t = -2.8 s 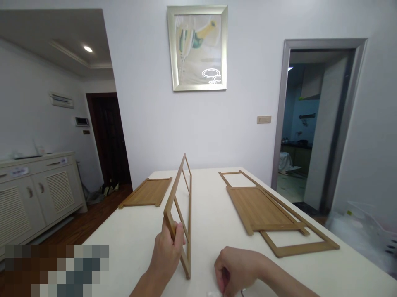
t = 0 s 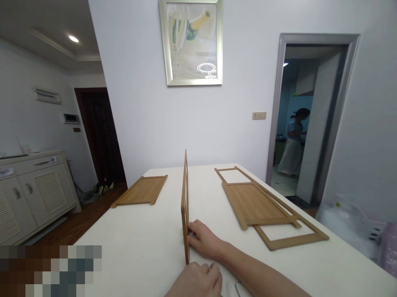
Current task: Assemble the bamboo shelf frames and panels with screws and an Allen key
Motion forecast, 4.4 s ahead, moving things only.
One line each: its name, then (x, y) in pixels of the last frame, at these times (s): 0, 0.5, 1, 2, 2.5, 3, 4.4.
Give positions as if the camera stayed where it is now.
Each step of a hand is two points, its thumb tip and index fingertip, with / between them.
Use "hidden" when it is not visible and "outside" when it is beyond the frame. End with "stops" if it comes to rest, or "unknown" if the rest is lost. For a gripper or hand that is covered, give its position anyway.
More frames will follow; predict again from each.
bamboo ladder-style side frame: (185, 203) (186, 200) (188, 200) (189, 196) (187, 194) stops
small metal screw: hidden hidden (175, 211) (180, 186) (183, 188) stops
left hand: (217, 282)/(214, 281) (215, 267)/(213, 277) (172, 212)/(172, 206) (180, 185)/(183, 186) (177, 186)/(186, 182) (198, 211)/(185, 180) (189, 221)/(188, 234)

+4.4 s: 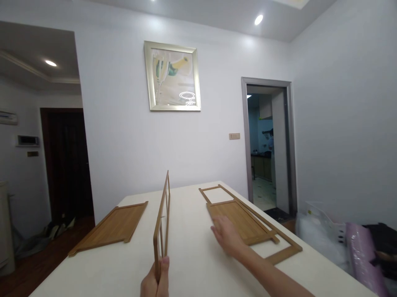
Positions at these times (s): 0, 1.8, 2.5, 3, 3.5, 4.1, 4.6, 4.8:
bamboo ladder-style side frame: (164, 224) (159, 226) (159, 226) (158, 226) (156, 227) (151, 227) stops
solid bamboo shelf panel: (239, 221) hidden (212, 211) (211, 208) (212, 206) (206, 210) (205, 223) (205, 222)
small metal screw: (165, 217) (159, 217) (159, 217) (158, 218) (156, 218) (152, 216) (149, 216) (148, 215)
left hand: (168, 256)/(168, 274) (164, 255)/(167, 271) (164, 255)/(167, 271) (163, 255)/(161, 274) (160, 254)/(160, 272) (155, 251)/(157, 266) (152, 251)/(156, 263) (151, 250)/(156, 263)

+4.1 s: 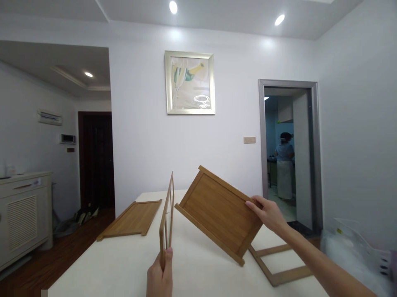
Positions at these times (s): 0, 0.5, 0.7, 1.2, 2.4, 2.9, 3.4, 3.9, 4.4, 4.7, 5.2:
bamboo ladder-style side frame: (168, 224) (166, 226) (165, 225) (163, 224) (165, 225) (165, 226) (160, 228) (159, 230) stops
solid bamboo shelf panel: (220, 214) (219, 227) (218, 226) (212, 239) (211, 244) (217, 241) (217, 240) (220, 238) (220, 238) (222, 244) (221, 240)
small metal screw: (169, 214) (166, 213) (165, 213) (162, 211) (164, 211) (161, 213) (158, 214) (157, 223) (158, 220) stops
left hand: (172, 247)/(173, 262) (169, 247)/(171, 259) (168, 246)/(171, 259) (164, 242)/(167, 250) (165, 242)/(169, 246) (167, 242)/(168, 251) (157, 236)/(154, 237) (162, 235)/(153, 230) (161, 231)/(152, 227) (162, 231)/(156, 221) (163, 232)/(157, 220)
right hand: (247, 202)/(250, 205) (238, 202)/(241, 203) (236, 203)/(240, 205) (233, 208)/(237, 210) (240, 221)/(243, 218) (249, 221)/(251, 233) (248, 221)/(250, 232) (248, 219)/(247, 225) (248, 219)/(245, 223) stops

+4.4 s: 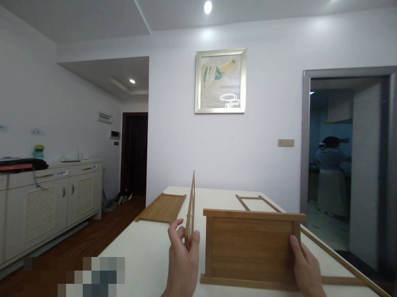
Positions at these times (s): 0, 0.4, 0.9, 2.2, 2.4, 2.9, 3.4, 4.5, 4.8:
bamboo ladder-style side frame: (192, 224) (191, 224) (191, 225) (191, 226) (191, 225) (195, 227) (201, 223) stops
small metal screw: (192, 215) (194, 216) (194, 216) (194, 215) (194, 215) (199, 212) (202, 209) stops
left hand: (196, 227)/(185, 221) (197, 227)/(188, 216) (197, 228)/(189, 215) (197, 228)/(189, 215) (197, 228)/(189, 216) (200, 223)/(195, 211) (203, 220)/(195, 209) stops
right hand: (290, 235)/(284, 239) (290, 235)/(284, 238) (288, 233)/(283, 239) (283, 235)/(280, 241) (283, 235)/(280, 242) (288, 236)/(287, 246) (287, 237)/(291, 251) stops

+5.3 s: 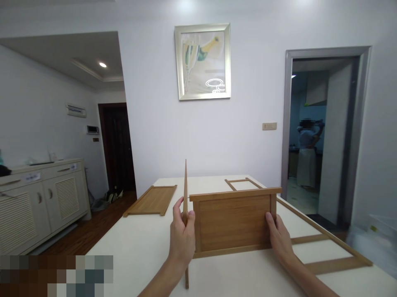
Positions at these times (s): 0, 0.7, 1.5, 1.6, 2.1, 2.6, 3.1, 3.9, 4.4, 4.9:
left hand: (192, 207)/(185, 199) (179, 195)/(184, 199) (182, 194)/(181, 202) (183, 194)/(183, 201) (179, 193)/(180, 202) (180, 194)/(180, 203) (180, 195)/(182, 202) stops
right hand: (267, 212)/(270, 223) (267, 213)/(268, 223) (265, 212)/(268, 223) (265, 212)/(267, 222) (264, 211)/(263, 216) (264, 211)/(262, 212) stops

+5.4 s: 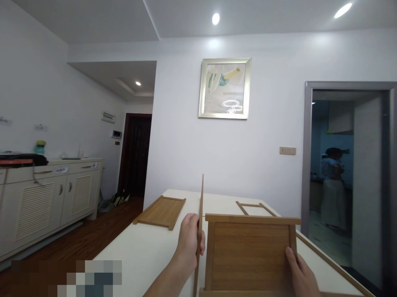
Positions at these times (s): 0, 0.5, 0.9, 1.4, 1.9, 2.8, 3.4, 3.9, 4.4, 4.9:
left hand: (202, 212)/(201, 223) (202, 212)/(199, 220) (201, 213)/(198, 217) (200, 210)/(199, 218) (200, 211)/(199, 217) (200, 212)/(197, 216) (198, 212)/(197, 216) (198, 214)/(197, 213) (198, 212)/(198, 221) (199, 210)/(197, 212)
right hand: (286, 246)/(283, 250) (286, 247)/(282, 248) (287, 248)/(283, 252) (288, 250)/(283, 251) (287, 250)/(285, 258) (286, 250)/(281, 253) (287, 252)/(283, 256) (287, 252)/(284, 258) stops

